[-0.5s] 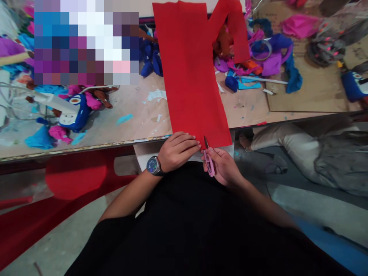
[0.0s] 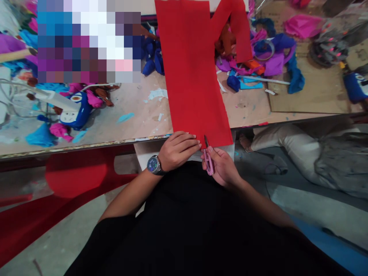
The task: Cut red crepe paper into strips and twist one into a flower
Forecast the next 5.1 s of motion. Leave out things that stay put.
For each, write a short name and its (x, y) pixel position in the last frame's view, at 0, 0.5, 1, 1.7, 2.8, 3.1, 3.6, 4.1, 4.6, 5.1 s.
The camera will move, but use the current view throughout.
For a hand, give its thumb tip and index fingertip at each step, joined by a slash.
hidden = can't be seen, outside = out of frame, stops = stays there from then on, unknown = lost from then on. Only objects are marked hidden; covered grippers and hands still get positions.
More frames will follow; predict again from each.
red crepe paper sheet: (193, 75) (192, 75) (191, 75) (193, 75) (195, 82) (195, 82) (195, 80) (194, 81) (196, 82) (197, 84)
small pink-handled scissors: (208, 156) (207, 156) (207, 155) (220, 160) (212, 158) (210, 158) (231, 175) (217, 153) (213, 162) (212, 161)
right hand: (208, 146)/(205, 154) (208, 145)/(205, 153) (207, 144)/(204, 153) (217, 156)/(205, 166) (211, 147)/(204, 164) (210, 144)/(206, 165) (231, 184)/(233, 185) (218, 140)/(215, 158) (212, 149)/(207, 167) (211, 150)/(211, 168)

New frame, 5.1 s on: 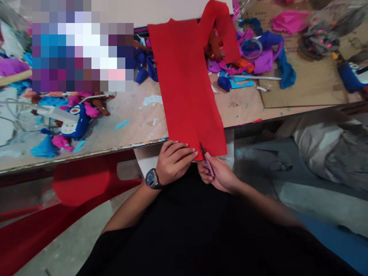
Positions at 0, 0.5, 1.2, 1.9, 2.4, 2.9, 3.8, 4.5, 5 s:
left hand: (191, 159)/(199, 155) (188, 152)/(194, 146) (191, 156)/(199, 149) (189, 152)/(196, 146) (195, 156)/(201, 151) (193, 157)/(204, 152) (193, 157)/(203, 153) (193, 158)/(202, 154) (194, 160)/(202, 155)

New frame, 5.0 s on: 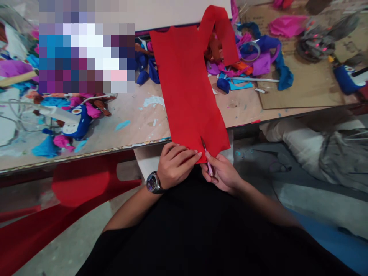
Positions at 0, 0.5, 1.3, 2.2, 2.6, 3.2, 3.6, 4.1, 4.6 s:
red crepe paper sheet: (186, 93) (187, 94) (187, 99) (187, 105) (187, 105) (187, 106) (186, 107) (187, 110) (188, 111)
left hand: (194, 160)/(202, 155) (194, 161)/(202, 157) (194, 167)/(203, 162) (195, 172)/(204, 169) (194, 171)/(203, 168) (194, 173)/(203, 170) (195, 174)/(202, 172) (196, 177)/(204, 175) (195, 179)/(204, 176)
right hand: (205, 152)/(204, 163) (206, 151)/(204, 167) (204, 151)/(203, 167) (203, 151)/(201, 160) (204, 153)/(203, 163) (202, 152)/(202, 161) (202, 151)/(199, 158) (202, 150)/(196, 150) (201, 150)/(197, 150)

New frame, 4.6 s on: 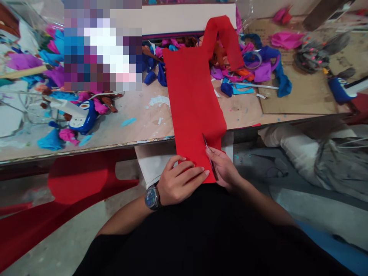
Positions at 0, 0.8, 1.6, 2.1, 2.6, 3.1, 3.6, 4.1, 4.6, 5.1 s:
red crepe paper sheet: (194, 111) (194, 115) (193, 117) (194, 117) (193, 119) (194, 119) (194, 120) (193, 123) stops
small pink-handled scissors: (209, 153) (209, 152) (208, 152) (209, 154) (209, 157) (209, 156) (207, 149) (205, 149) stops
left hand: (198, 177)/(208, 174) (199, 182)/(208, 179) (198, 184)/(208, 182) (199, 185)/(207, 183) (198, 187)/(208, 184) (196, 188)/(207, 182) (187, 163)/(197, 154) (189, 169)/(197, 158) stops
right hand: (205, 149)/(200, 149) (204, 147)/(199, 148) (203, 146)/(197, 146) (205, 147)/(201, 151) (204, 149)/(203, 156) (206, 145)/(203, 152) (204, 144)/(199, 147) (202, 143)/(196, 145) stops

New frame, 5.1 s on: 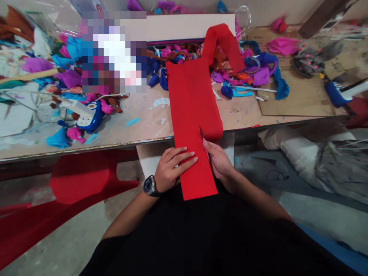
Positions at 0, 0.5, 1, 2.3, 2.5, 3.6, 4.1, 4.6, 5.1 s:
red crepe paper sheet: (194, 124) (195, 124) (195, 125) (197, 129) (197, 129) (198, 129) (196, 131) (196, 131) (196, 134)
left hand: (190, 169)/(198, 158) (191, 169)/(199, 158) (191, 169)/(199, 158) (193, 176)/(201, 164) (194, 177)/(201, 166) (194, 177)/(202, 165) (193, 178)/(202, 167) (193, 178)/(201, 167) (193, 181)/(202, 170)

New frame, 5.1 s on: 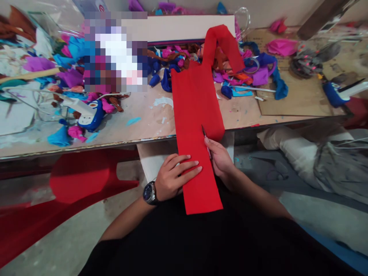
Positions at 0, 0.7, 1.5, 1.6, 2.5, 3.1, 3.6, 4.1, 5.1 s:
red crepe paper sheet: (197, 133) (195, 134) (195, 138) (195, 138) (196, 142) (192, 133) (186, 117) (186, 117) (192, 134)
small pink-handled scissors: (207, 143) (206, 143) (206, 142) (206, 142) (205, 142) (210, 154) (219, 141) (215, 143) (254, 136)
left hand: (193, 179)/(202, 168) (192, 181)/(201, 169) (193, 187)/(202, 174) (193, 187)/(202, 174) (193, 191)/(204, 177) (176, 169)/(186, 157) (144, 127)/(147, 121) (132, 128)/(141, 124) (163, 155)/(172, 142)
right hand: (204, 137)/(199, 141) (202, 138)/(197, 140) (202, 135)/(198, 138) (202, 134)/(198, 138) (202, 133)/(198, 138) (210, 146)/(204, 149) (211, 142)/(212, 139) (204, 147)/(207, 145) (241, 136)/(240, 134)

